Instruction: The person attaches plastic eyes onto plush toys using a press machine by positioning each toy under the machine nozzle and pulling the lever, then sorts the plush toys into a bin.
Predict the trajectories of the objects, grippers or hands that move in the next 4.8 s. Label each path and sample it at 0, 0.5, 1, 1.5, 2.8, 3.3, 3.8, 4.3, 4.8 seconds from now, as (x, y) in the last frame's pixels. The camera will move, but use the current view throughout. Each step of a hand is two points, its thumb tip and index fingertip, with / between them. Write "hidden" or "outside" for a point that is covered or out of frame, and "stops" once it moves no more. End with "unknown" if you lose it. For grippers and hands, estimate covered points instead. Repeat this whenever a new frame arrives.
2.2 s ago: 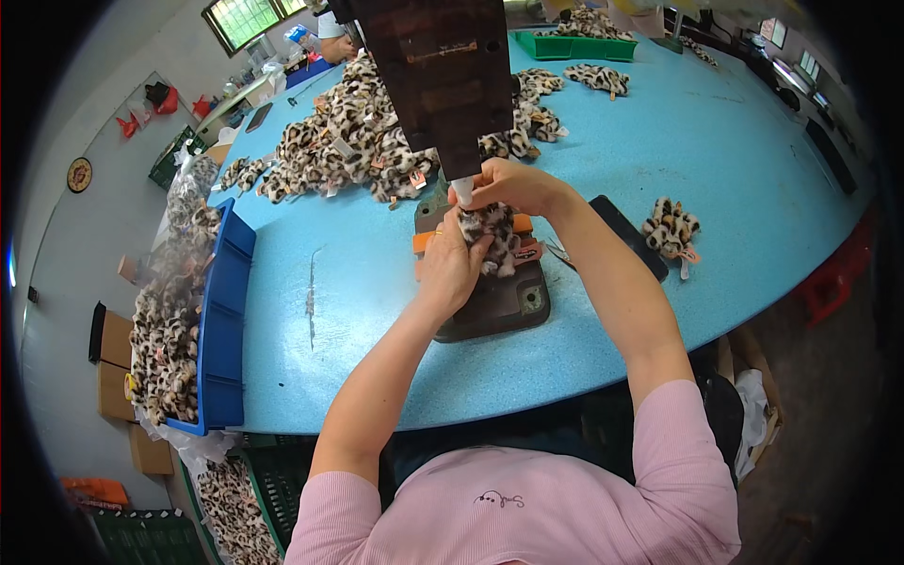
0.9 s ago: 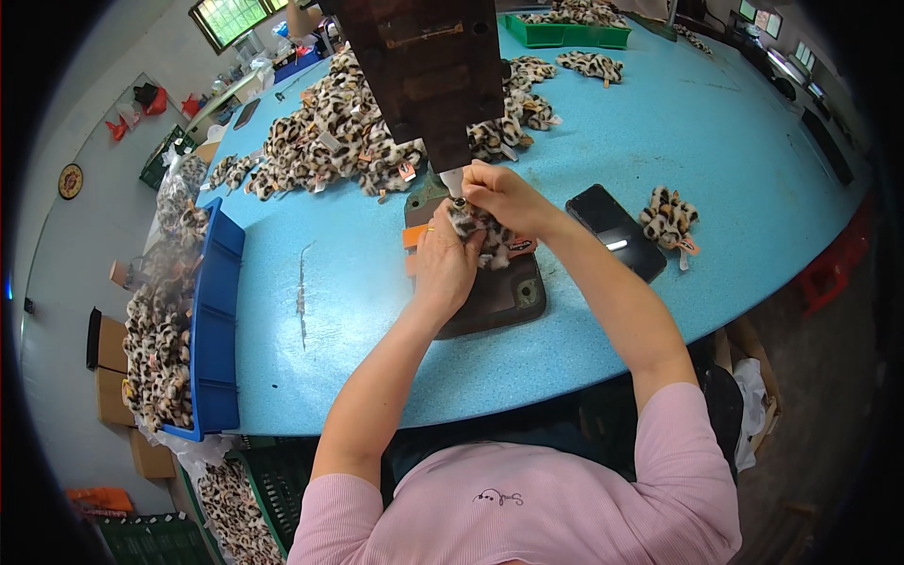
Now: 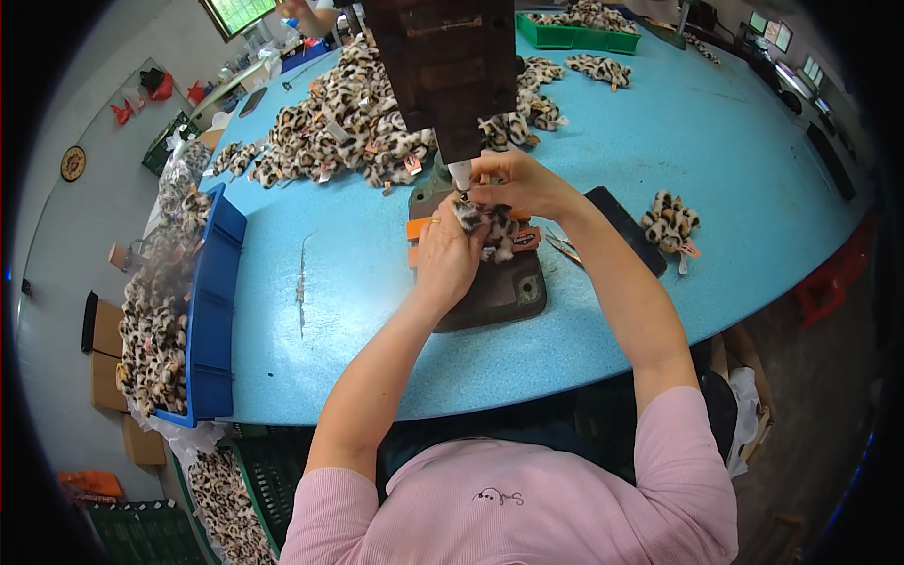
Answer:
leopard-print plush toy: (490, 229) (507, 196) (482, 209) (460, 224) hidden hidden hidden hidden hidden
small bunch of leopard-print plush toys: (599, 69) (599, 69) (599, 69) (599, 69) (599, 69) (599, 69) (599, 69) (605, 68) (549, 78)
left hand: (479, 231)/(460, 197) (501, 208)/(476, 178) (482, 238)/(458, 211) (454, 231)/(461, 251) (205, 370)/(195, 347) (351, 335)/(351, 314) (562, 357)/(588, 332) (549, 380)/(571, 345) (550, 379)/(566, 345)
right hand: (472, 193)/(470, 184) (843, 307)/(806, 265) (557, 229)/(552, 225) (477, 245)/(485, 192) (540, 124)/(550, 115) (514, 110)/(526, 95) (620, 117)/(622, 109) (595, 69)/(594, 60) (547, 89)/(542, 82)

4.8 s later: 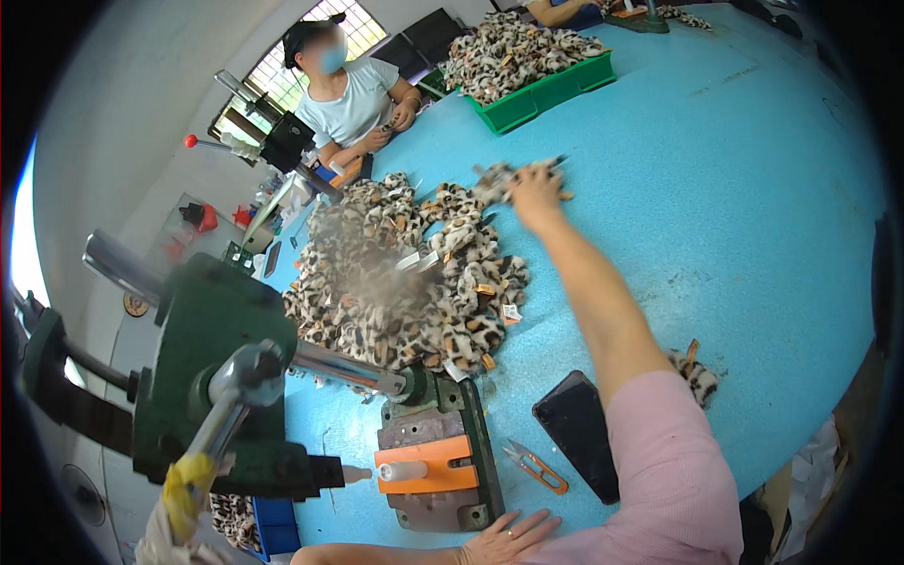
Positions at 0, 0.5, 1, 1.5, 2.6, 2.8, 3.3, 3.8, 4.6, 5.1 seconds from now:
leopard-print plush toy: hidden hidden (459, 288) (455, 525) (436, 533) (440, 542) (422, 546) (415, 464) stops
small bunch of leopard-print plush toys: (520, 182) (486, 203) hidden hidden hidden hidden hidden hidden hidden hidden
left hand: (531, 557)/(551, 528) (534, 552)/(561, 536) (534, 546)/(558, 533) (427, 521)/(431, 486) (424, 530)/(420, 507) (429, 533)/(415, 523) (406, 540)/(402, 528) (392, 438)/(384, 441) (380, 436)/(390, 428) (415, 471)/(410, 441)
right hand: (523, 196)/(517, 186) (500, 207)/(505, 192) (470, 274)/(465, 257) (437, 528)/(423, 500) (442, 536)/(435, 525) (445, 545)/(442, 542) (420, 536)/(417, 531) (409, 434)/(410, 433) (432, 437)/(425, 439) (444, 440)/(430, 439)

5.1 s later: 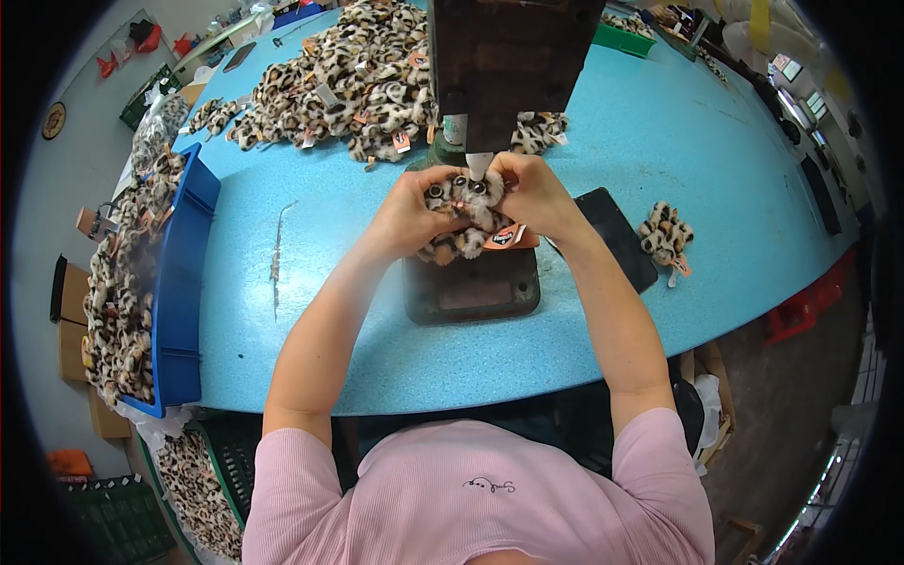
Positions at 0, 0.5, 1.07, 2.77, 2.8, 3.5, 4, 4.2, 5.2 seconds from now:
leopard-print plush toy: (465, 215) (463, 218) (468, 225) (468, 230) (467, 228) (471, 231) (475, 229) stops
left hand: (468, 225)/(474, 187) (471, 231)/(470, 192) (490, 209)/(483, 191) (486, 202)/(479, 185) (485, 202)/(479, 186) (486, 208)/(475, 187) (488, 210)/(480, 190) (493, 208)/(485, 191) (427, 199)/(426, 188)
right hand: (500, 201)/(494, 192) (490, 201)/(484, 195) (488, 200)/(487, 194) (487, 186)/(488, 194) (485, 186)/(486, 193) (475, 180)/(472, 179) (479, 171)/(473, 174) (534, 151)/(527, 142) (582, 204)/(569, 210)

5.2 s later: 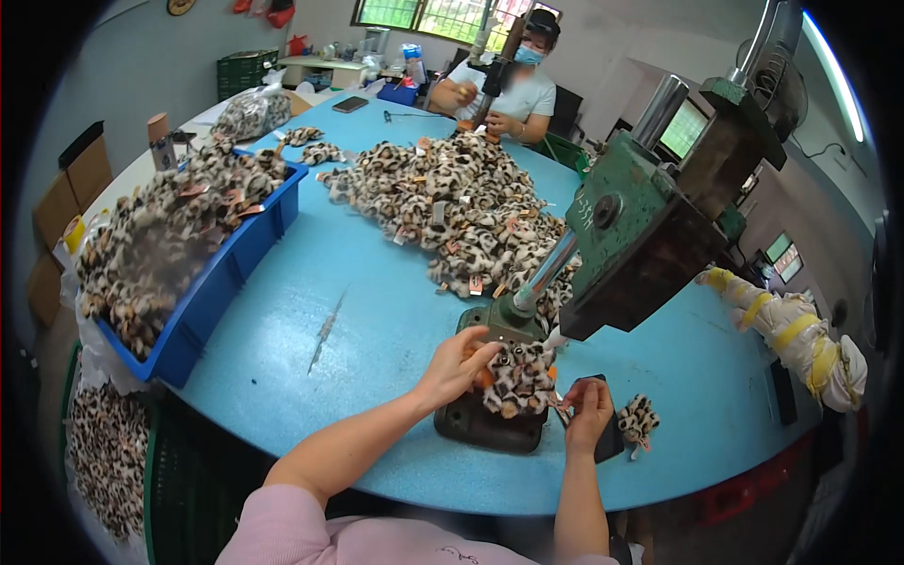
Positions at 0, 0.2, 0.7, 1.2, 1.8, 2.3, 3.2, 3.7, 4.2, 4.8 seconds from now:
leopard-print plush toy: (518, 379) (519, 381) (517, 391) (515, 389) (510, 379) (513, 372) (506, 425) (512, 409) (512, 380) (509, 370)
left hand: (496, 347)/(489, 335) (490, 342)/(488, 339) (487, 352)/(489, 350) (485, 348)/(490, 349) (509, 340)/(508, 347) (509, 335)/(508, 346) (511, 386)/(509, 388) (511, 381)/(496, 373) (502, 363)/(507, 353) (511, 343)/(507, 339)
right hand: (595, 387)/(583, 389) (580, 388)/(572, 394) (571, 389)/(564, 398) (569, 385)/(563, 393) (562, 381)/(555, 390) (561, 373)/(555, 382) (539, 387)/(522, 387) (531, 390)/(536, 383) (539, 373)/(544, 367) (531, 354)/(533, 354)

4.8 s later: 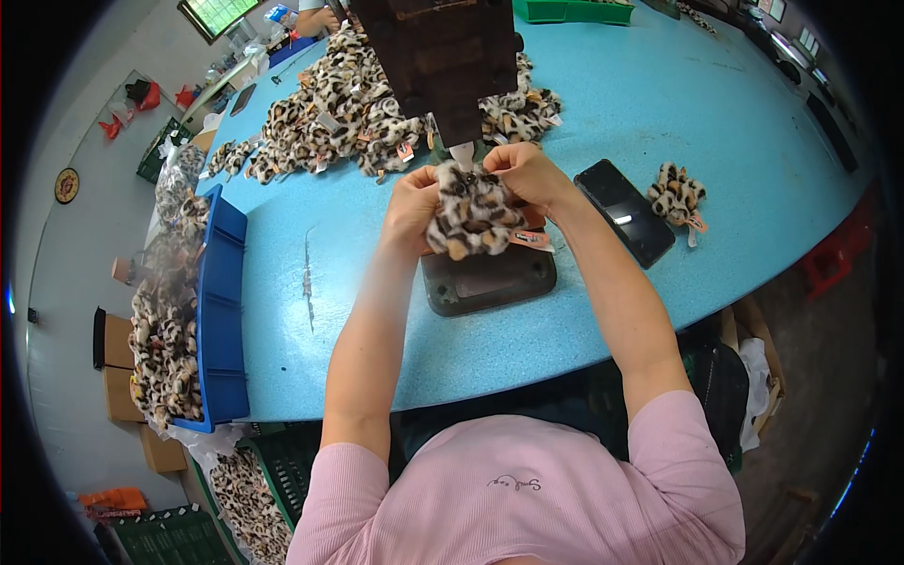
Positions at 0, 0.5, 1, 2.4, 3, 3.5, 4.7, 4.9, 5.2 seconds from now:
leopard-print plush toy: (473, 212) (475, 220) (482, 214) (496, 251) (490, 203) (491, 204) (300, 208) (145, 243) hidden
left hand: (458, 183)/(448, 183) (470, 193)/(462, 187) (467, 191)/(463, 184) (481, 233)/(461, 227) (474, 190)/(464, 190) (462, 198)/(456, 190) (286, 236)/(272, 239) (138, 270)/(132, 259) (160, 332)/(145, 314)
right hand: (487, 181)/(488, 180) (485, 199)/(490, 189) (469, 166)/(474, 173) (516, 195)/(501, 190) (487, 170)/(490, 177) (532, 124)/(522, 117) (490, 252)/(490, 193) (531, 208)/(528, 191) (562, 197)/(556, 192)

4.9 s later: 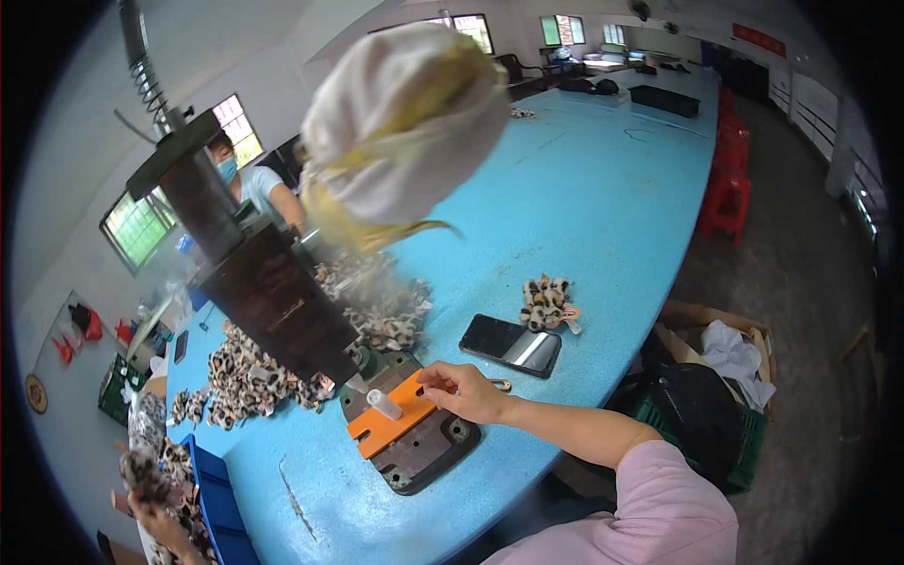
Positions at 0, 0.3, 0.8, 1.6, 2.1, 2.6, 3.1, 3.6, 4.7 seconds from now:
leopard-print plush toy: hidden hidden hidden (399, 316) (428, 449) (432, 498) (418, 454) (398, 410) (399, 413)
left hand: (148, 499)/(140, 490) (181, 553)/(162, 537) (168, 524)/(153, 521) (340, 538)/(341, 533) (424, 503)/(400, 477) (415, 489)/(407, 486) (394, 453)/(383, 451) (362, 396)/(358, 403) (400, 398)/(387, 387)
right hand: (427, 391)/(420, 379) (452, 367)/(447, 365) (452, 375)/(447, 371) (401, 345)/(403, 337) (436, 436)/(437, 439) (433, 484)/(428, 489) (415, 433)/(413, 429) (390, 384)/(387, 382) (382, 379)/(388, 379)

